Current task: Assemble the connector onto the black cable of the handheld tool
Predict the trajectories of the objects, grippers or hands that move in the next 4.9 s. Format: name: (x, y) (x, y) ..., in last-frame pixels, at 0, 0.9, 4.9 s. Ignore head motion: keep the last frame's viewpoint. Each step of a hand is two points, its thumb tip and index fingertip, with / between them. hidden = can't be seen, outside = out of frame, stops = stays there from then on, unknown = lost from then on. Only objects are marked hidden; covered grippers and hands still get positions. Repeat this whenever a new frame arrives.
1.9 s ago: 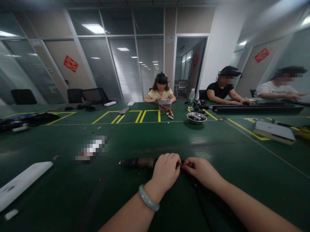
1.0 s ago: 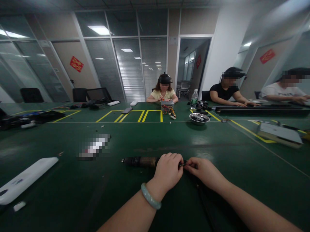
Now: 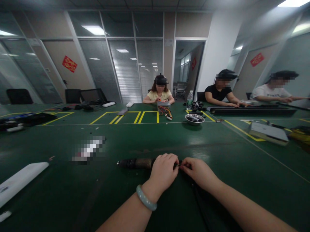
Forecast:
left hand: (177, 167)/(178, 165) (176, 167)/(179, 165) (177, 165)/(175, 155)

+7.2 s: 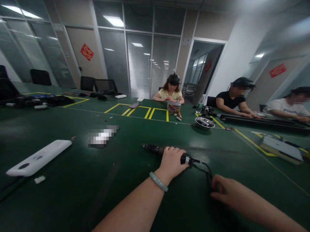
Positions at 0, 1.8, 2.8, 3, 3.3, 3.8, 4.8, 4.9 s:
black and brown corded handheld tool: (167, 153) (166, 153) (163, 152) stops
left hand: (190, 165)/(186, 153) (190, 165)/(186, 153) (187, 162)/(189, 153) (187, 164)/(189, 157) (184, 163)/(185, 159) (188, 164)/(187, 159) stops
right hand: (213, 193)/(213, 189) (204, 214)/(198, 198) (195, 171)/(194, 171) (196, 168)/(193, 166) (194, 161)/(193, 162) (192, 162)/(190, 161) (192, 164)/(191, 164) (192, 164)/(191, 165)

